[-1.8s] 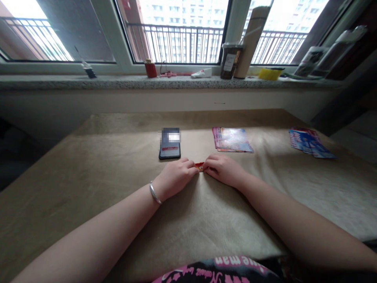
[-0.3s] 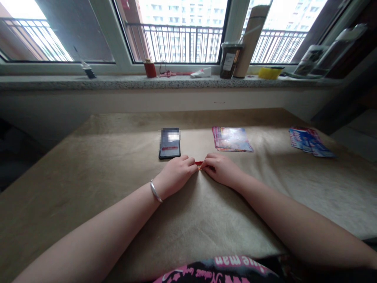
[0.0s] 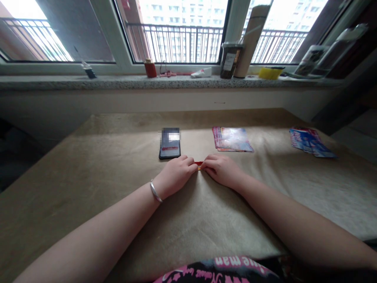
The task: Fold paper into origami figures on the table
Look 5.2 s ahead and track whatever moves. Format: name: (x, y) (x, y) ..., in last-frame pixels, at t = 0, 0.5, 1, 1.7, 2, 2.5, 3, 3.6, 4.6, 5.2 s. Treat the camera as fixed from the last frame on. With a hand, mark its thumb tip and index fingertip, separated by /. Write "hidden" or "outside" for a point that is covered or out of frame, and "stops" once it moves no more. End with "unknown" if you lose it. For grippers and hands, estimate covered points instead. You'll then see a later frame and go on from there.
right hand: (205, 167)/(202, 171) (205, 168)/(202, 171) (205, 169)/(205, 172) (209, 168)/(209, 172) (210, 169)/(209, 173) (213, 170)/(211, 173) (213, 170)/(208, 173) (208, 172)/(209, 173) (204, 171)/(204, 170) (203, 169)/(204, 170)

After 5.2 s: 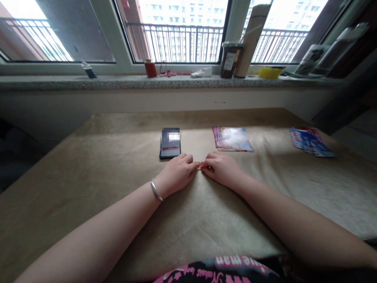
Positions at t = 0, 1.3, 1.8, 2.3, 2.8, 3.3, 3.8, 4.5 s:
left hand: (196, 169)/(198, 168) (195, 163)/(197, 164) (195, 163)/(197, 163) (195, 164)/(196, 165) (199, 169)/(196, 170) (197, 168)/(193, 171) stops
right hand: (204, 169)/(205, 170) (202, 161)/(201, 162) (202, 162)/(202, 163) (202, 165)/(204, 165) (203, 167)/(203, 167) (202, 168)/(203, 169) (208, 167)/(208, 169) (212, 167)/(213, 169)

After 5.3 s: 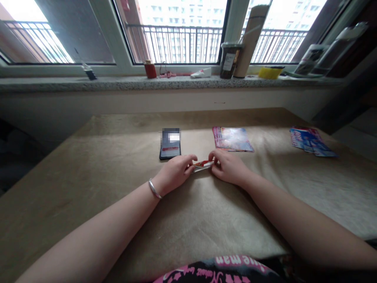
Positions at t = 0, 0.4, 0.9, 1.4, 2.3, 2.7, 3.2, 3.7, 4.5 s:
red and white folded origami paper: (203, 165) (204, 167) (201, 164) (201, 166) (199, 166) (199, 167) (200, 172) stops
left hand: (193, 168)/(197, 164) (197, 170)/(200, 174) (198, 168)/(199, 167) (195, 168)/(198, 167) (196, 170)/(199, 170) (195, 169)/(196, 170) (199, 174)/(200, 173) (200, 176)/(206, 171) (200, 176)/(205, 171)
right hand: (214, 167)/(210, 162) (208, 168)/(206, 168) (207, 164)/(207, 164) (208, 163)/(205, 164) (202, 168)/(202, 169) (206, 171)/(206, 172) (206, 163)/(204, 165) (207, 164)/(204, 166) (206, 163)/(199, 159)

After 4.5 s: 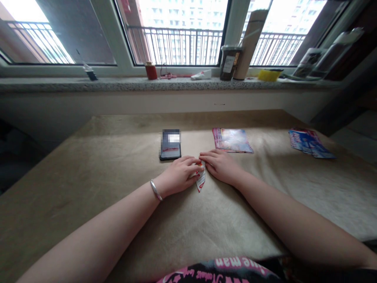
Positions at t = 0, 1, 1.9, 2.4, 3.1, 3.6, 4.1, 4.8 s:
left hand: (200, 176)/(205, 172) (200, 176)/(203, 169) (196, 172)/(198, 172) (197, 172)/(199, 173) (198, 177)/(198, 173) (199, 173)/(197, 173) (199, 172)/(195, 171) (198, 170)/(195, 170)
right hand: (206, 163)/(199, 160) (206, 169)/(202, 168) (204, 173)/(202, 172) (204, 172)/(204, 175) (208, 170)/(205, 173) (208, 171)/(204, 171) stops

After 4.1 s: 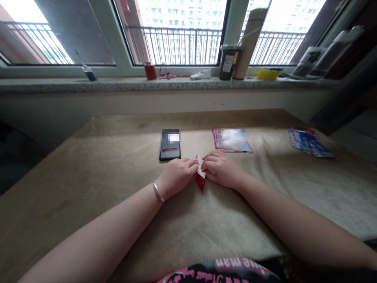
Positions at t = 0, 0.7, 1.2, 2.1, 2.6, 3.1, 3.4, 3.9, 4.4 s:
left hand: (198, 172)/(195, 172) (197, 171)/(195, 170) (197, 169)/(194, 169) (195, 167)/(194, 169) (194, 170)/(199, 166) (196, 171)/(201, 169) stops
right hand: (206, 171)/(203, 173) (205, 169)/(202, 170) (204, 169)/(202, 170) (203, 166)/(205, 168) (205, 163)/(207, 166) (206, 163)/(207, 165) (206, 162)/(205, 156) (206, 163)/(207, 163) (206, 163)/(204, 164)

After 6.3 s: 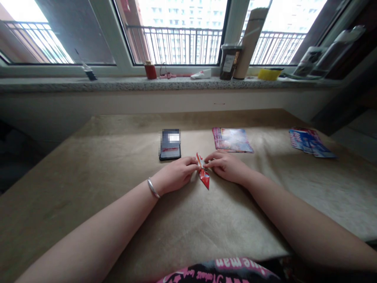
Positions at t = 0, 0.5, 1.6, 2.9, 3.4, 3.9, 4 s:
left hand: (191, 172)/(203, 171) (194, 172)/(199, 172) (197, 172)/(198, 171) (196, 178)/(201, 177) (195, 171)/(199, 173) stops
right hand: (213, 166)/(203, 169) (205, 170)/(203, 168) (199, 174)/(201, 169) (208, 177)/(204, 176) (211, 169)/(203, 174) (208, 171)/(201, 172) (207, 171)/(201, 171)

